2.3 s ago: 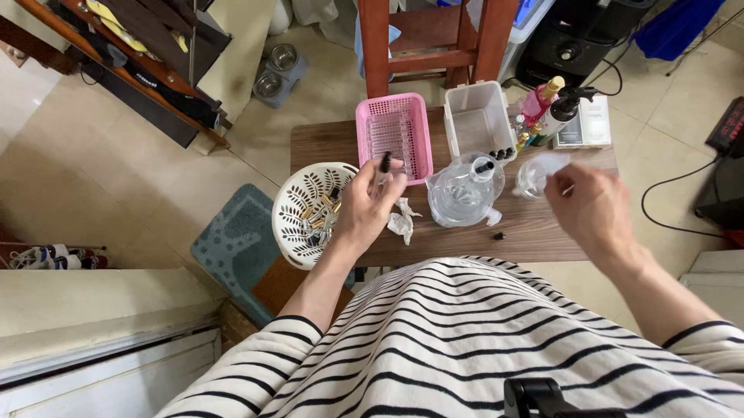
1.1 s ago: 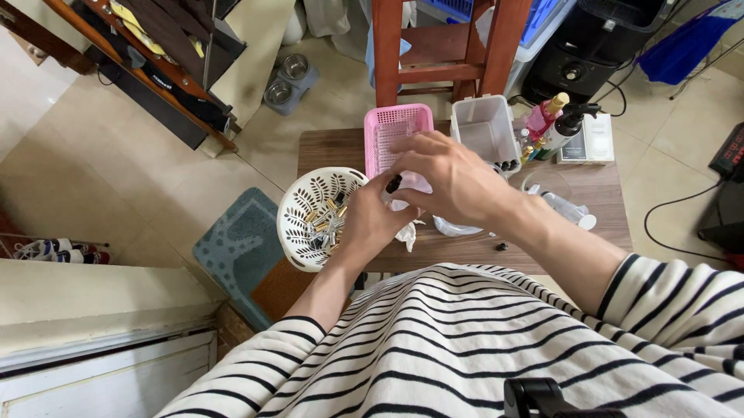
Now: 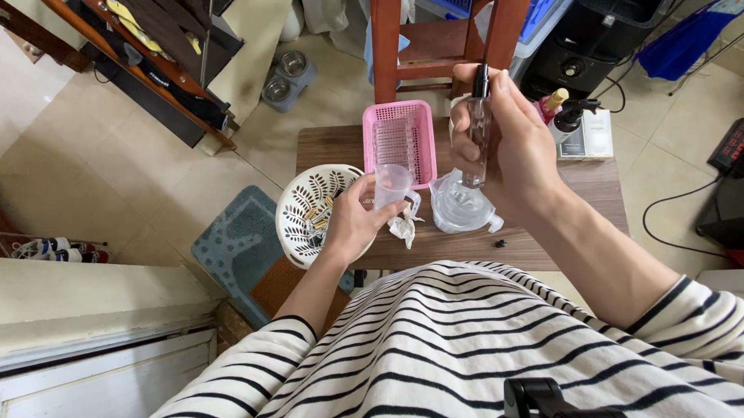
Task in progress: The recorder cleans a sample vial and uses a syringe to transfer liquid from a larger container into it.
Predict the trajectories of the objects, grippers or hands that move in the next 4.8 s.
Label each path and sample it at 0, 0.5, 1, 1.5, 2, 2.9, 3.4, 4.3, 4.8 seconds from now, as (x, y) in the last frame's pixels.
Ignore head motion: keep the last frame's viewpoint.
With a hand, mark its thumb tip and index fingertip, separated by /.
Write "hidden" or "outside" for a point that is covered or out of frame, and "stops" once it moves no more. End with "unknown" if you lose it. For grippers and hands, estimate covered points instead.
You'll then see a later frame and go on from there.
clear glass spray vial with black nozzle: (477, 130) (463, 137) (458, 147) (456, 146) (455, 154) (489, 132) (453, 158) (451, 175) (578, 108)
small translucent measuring cup: (392, 186) (389, 175) (392, 170) (395, 169) (395, 169) (393, 170) (394, 169) (408, 167) (548, 76)
left hand: (407, 209)/(386, 180) (399, 195)/(377, 158) (408, 191)/(380, 152) (407, 188)/(383, 151) (408, 189)/(381, 150) (406, 192)/(381, 152) (405, 190)/(381, 150) (424, 192)/(400, 154) (396, 182)/(398, 165)
right hand: (504, 75)/(462, 73) (450, 145)/(456, 97) (441, 155)/(446, 114) (445, 158)/(448, 112) (442, 166)/(446, 128) (472, 142)/(485, 100) (446, 172)/(442, 135) (425, 179)/(442, 194) (552, 99)/(536, 121)

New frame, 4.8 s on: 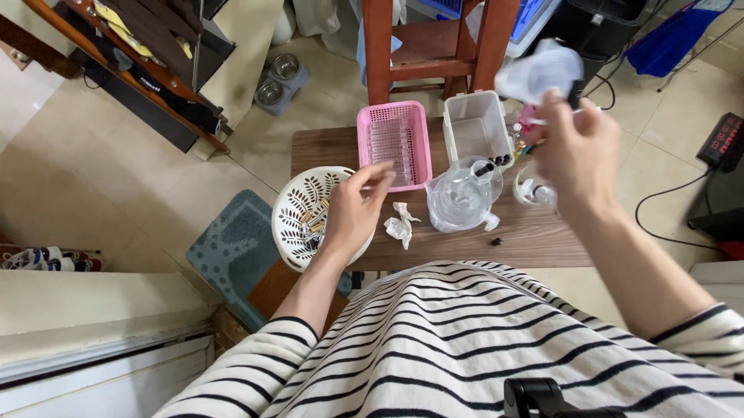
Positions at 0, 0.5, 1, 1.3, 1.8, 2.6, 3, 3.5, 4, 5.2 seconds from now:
clear glass spray vial with black nozzle: (570, 107) (533, 212) (522, 209) (521, 218) (496, 121) (359, 171) (373, 178) (370, 186) (371, 189) (356, 188)
small translucent measuring cup: (539, 75) (505, 205) (496, 202) stops
left hand: (391, 182)/(392, 165) (383, 194)/(377, 205) (376, 196)/(374, 203) (380, 196)/(381, 201) (427, 167)/(420, 135) (355, 159)/(359, 160) (384, 167)/(383, 152) (372, 171)/(380, 166) (374, 174)/(380, 169) (376, 182)/(374, 184)
right hand: (544, 98)/(529, 120) (519, 211)/(516, 222) (506, 207)/(505, 225) (506, 218)/(517, 219) (483, 128)/(488, 124) (485, 253)/(499, 256) (491, 245)/(501, 224) (489, 252)/(492, 240) (491, 251)/(492, 245) (507, 236)/(509, 231)

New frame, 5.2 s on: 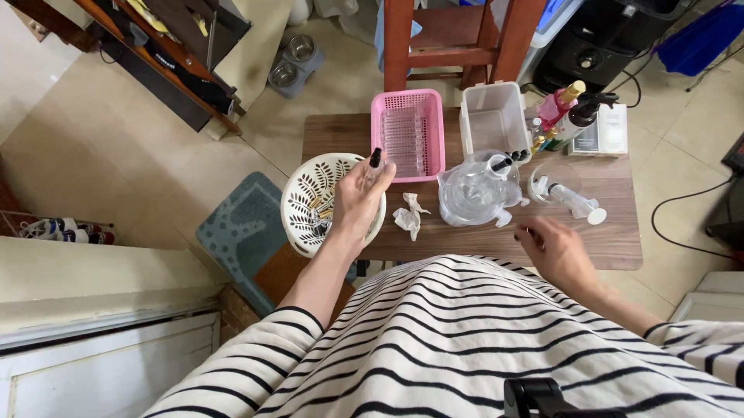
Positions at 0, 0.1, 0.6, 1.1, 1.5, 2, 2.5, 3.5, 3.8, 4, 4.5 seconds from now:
clear glass spray vial with black nozzle: (371, 173) (368, 179) (373, 180) (375, 177) (363, 182) (354, 183) (353, 183) (364, 160) (398, 152) (407, 152) (401, 158)
crumpled white tissue: (409, 217) (409, 217) (409, 217) (409, 217) (409, 217) (409, 217) (413, 215) (396, 177) (408, 156) (415, 155) (435, 113)
left hand: (393, 167)/(389, 169) (388, 174)/(390, 174) (392, 178)/(394, 173) (394, 175)/(395, 171) (381, 180)/(385, 175) (370, 177)/(374, 179) (370, 180)/(370, 173) (376, 153)/(378, 179) (392, 156)/(416, 157) (407, 158)/(409, 137) (400, 164)/(398, 144)
right hand: (522, 229)/(525, 224) (515, 243)/(515, 236) (515, 241)/(511, 233) (516, 238)/(531, 228) (437, 259)/(427, 247) (424, 258)/(419, 235) (426, 249)/(417, 234) (418, 212)/(405, 200) (418, 167)/(418, 165) (415, 155)/(428, 136) (430, 121)/(428, 123)

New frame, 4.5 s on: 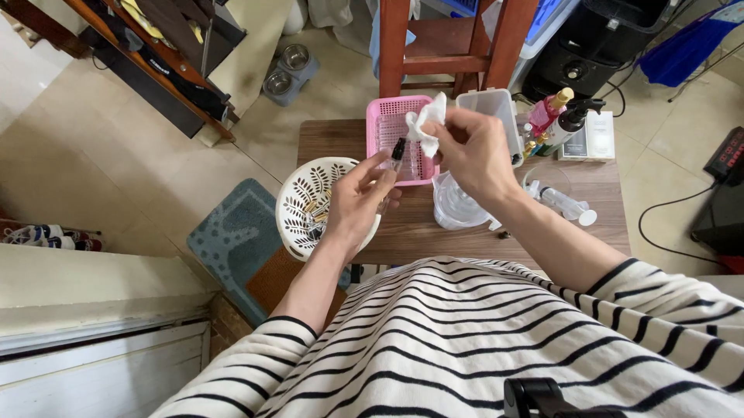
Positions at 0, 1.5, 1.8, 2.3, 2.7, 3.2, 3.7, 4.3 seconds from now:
crumpled white tissue: (427, 124) (412, 169) (421, 152) (414, 161) (410, 156) (410, 168) (417, 147) (391, 140)
left hand: (392, 172)/(390, 152) (415, 182)/(413, 161) (415, 180)/(414, 153) (406, 180)/(406, 152) (411, 181)/(417, 159) (418, 185)/(411, 156) (415, 177)/(415, 144) (371, 139)/(397, 124)
right hand: (422, 129)/(419, 131) (409, 166)/(403, 149) (419, 137)/(423, 140) (416, 155)/(402, 131) (418, 144)/(417, 144) (411, 156)/(408, 145) (422, 136)/(421, 136) (401, 159)/(391, 131)

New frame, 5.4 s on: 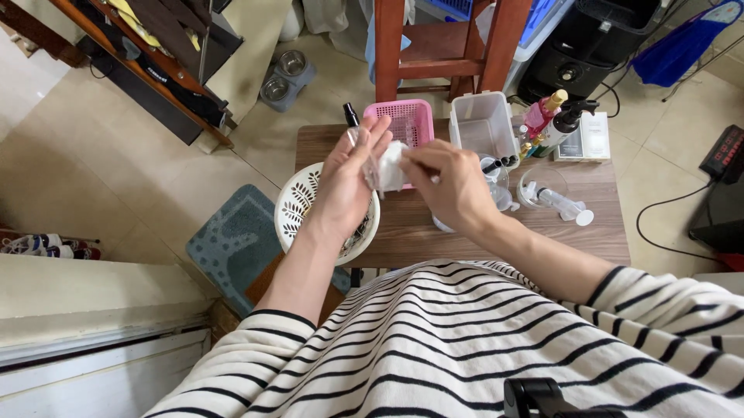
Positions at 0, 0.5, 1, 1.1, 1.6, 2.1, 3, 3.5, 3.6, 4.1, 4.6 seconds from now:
clear glass spray vial with black nozzle: (363, 149) (347, 155) (349, 163) (360, 167) (356, 174) (358, 173) (357, 171) (359, 169) (360, 166) (380, 165) (379, 168)
crumpled white tissue: (392, 166) (386, 196) (380, 178) (383, 192) (372, 205) (376, 214) (375, 210) (377, 207) (376, 206) (388, 209) (387, 212)
small black cap: (501, 238) (501, 238) (501, 238) (501, 238) (501, 238) (501, 238) (510, 235) (517, 232) (517, 233) (526, 229) hidden
left hand: (365, 136)/(375, 116) (331, 135)/(351, 124) (346, 149)/(367, 149) (364, 156)/(383, 161) (366, 166)/(374, 169) (368, 165)/(378, 168) (367, 164)/(378, 165) (371, 161)/(379, 161) (372, 158)/(379, 159) (397, 164)/(397, 157) (396, 168)/(396, 157)
right hand: (404, 171)/(399, 159) (398, 189)/(395, 189) (395, 177)/(397, 177) (393, 188)/(394, 183) (445, 249)/(439, 248) (516, 248)/(522, 251) (491, 246)/(497, 237) (497, 247)/(502, 236) (496, 247)/(500, 236) (506, 241)/(507, 236) (504, 257)/(502, 269)

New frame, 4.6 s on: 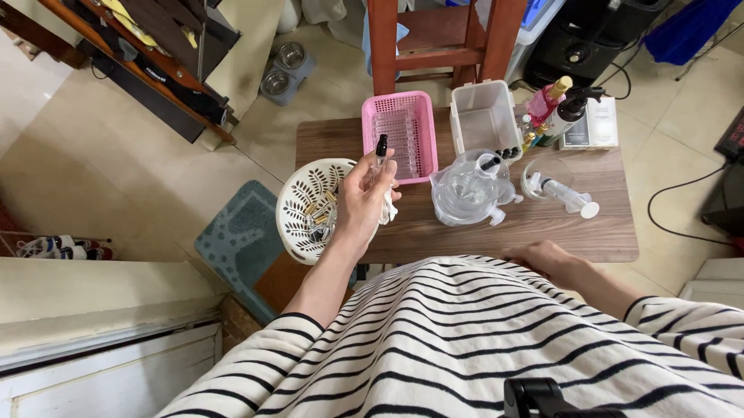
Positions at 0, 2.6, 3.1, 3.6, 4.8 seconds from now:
clear glass spray vial with black nozzle: (378, 164) (373, 157) (373, 156) (373, 156) (414, 156)
left hand: (394, 163)/(395, 152) (390, 154)/(392, 147) (390, 154)/(392, 147) (389, 154)/(391, 146) (431, 163)/(430, 134)

